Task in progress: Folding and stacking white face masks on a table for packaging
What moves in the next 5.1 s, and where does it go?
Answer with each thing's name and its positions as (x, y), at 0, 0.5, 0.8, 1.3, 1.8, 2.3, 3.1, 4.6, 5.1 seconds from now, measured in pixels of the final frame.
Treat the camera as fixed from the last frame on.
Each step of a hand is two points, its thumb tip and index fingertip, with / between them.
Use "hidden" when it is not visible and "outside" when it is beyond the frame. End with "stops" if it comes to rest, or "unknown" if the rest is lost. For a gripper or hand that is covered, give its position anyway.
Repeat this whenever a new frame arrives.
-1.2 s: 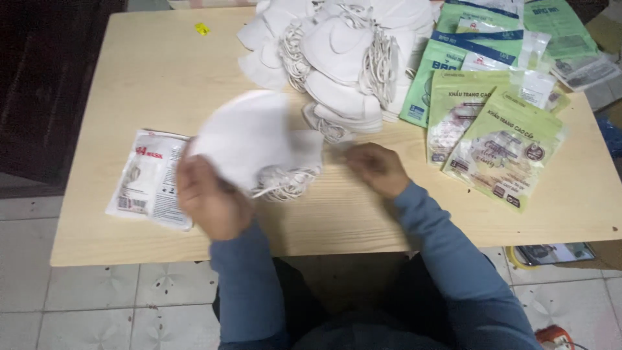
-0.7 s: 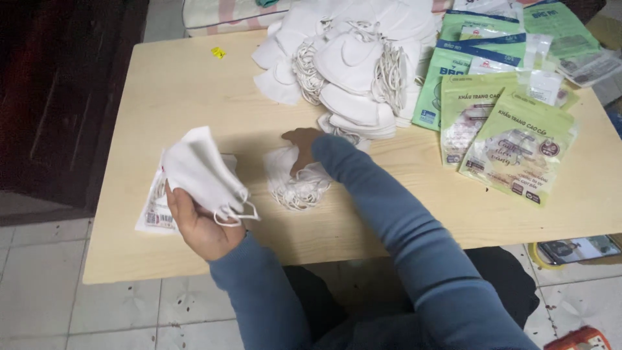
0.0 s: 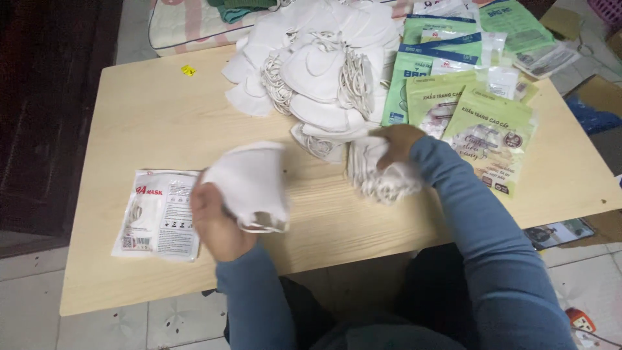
small bunch of folded white masks: (249, 185) (356, 198) (359, 197) (366, 201) (364, 205) (361, 197) stops
thick stack of white masks with ear loops: (382, 170) (399, 143) (405, 135) stops
left hand: (206, 182)/(204, 169) (332, 181)/(332, 169) (335, 178)/(342, 170) (339, 180)/(345, 174) (343, 181)/(351, 175) (334, 181)/(340, 174) (333, 179)/(341, 173) (332, 176)/(340, 170) (337, 180)/(343, 173)
right hand: (378, 171)/(370, 134) (404, 141)/(414, 114) (411, 137)/(414, 123) (366, 184)/(367, 178) (355, 188)/(359, 184) (391, 149)/(391, 142) (406, 136)/(410, 125) (365, 173)/(364, 170) (399, 134)/(404, 119)

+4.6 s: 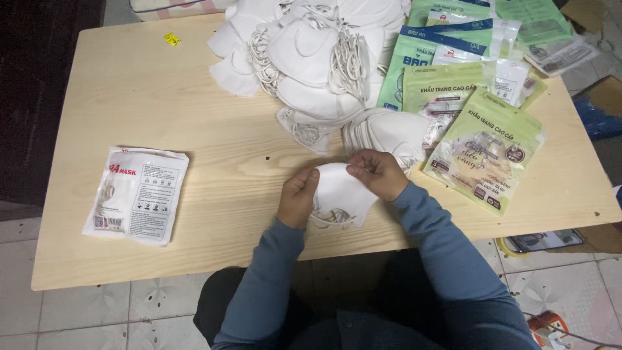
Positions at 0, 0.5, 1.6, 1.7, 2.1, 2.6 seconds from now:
single folded white mask: hidden hidden hidden hidden (390, 132) (380, 158)
right hand: (350, 168)/(350, 165) (389, 129)/(396, 112) (392, 131)/(396, 121) (392, 133)/(396, 115) (392, 134)/(393, 124) (383, 155)/(385, 148)

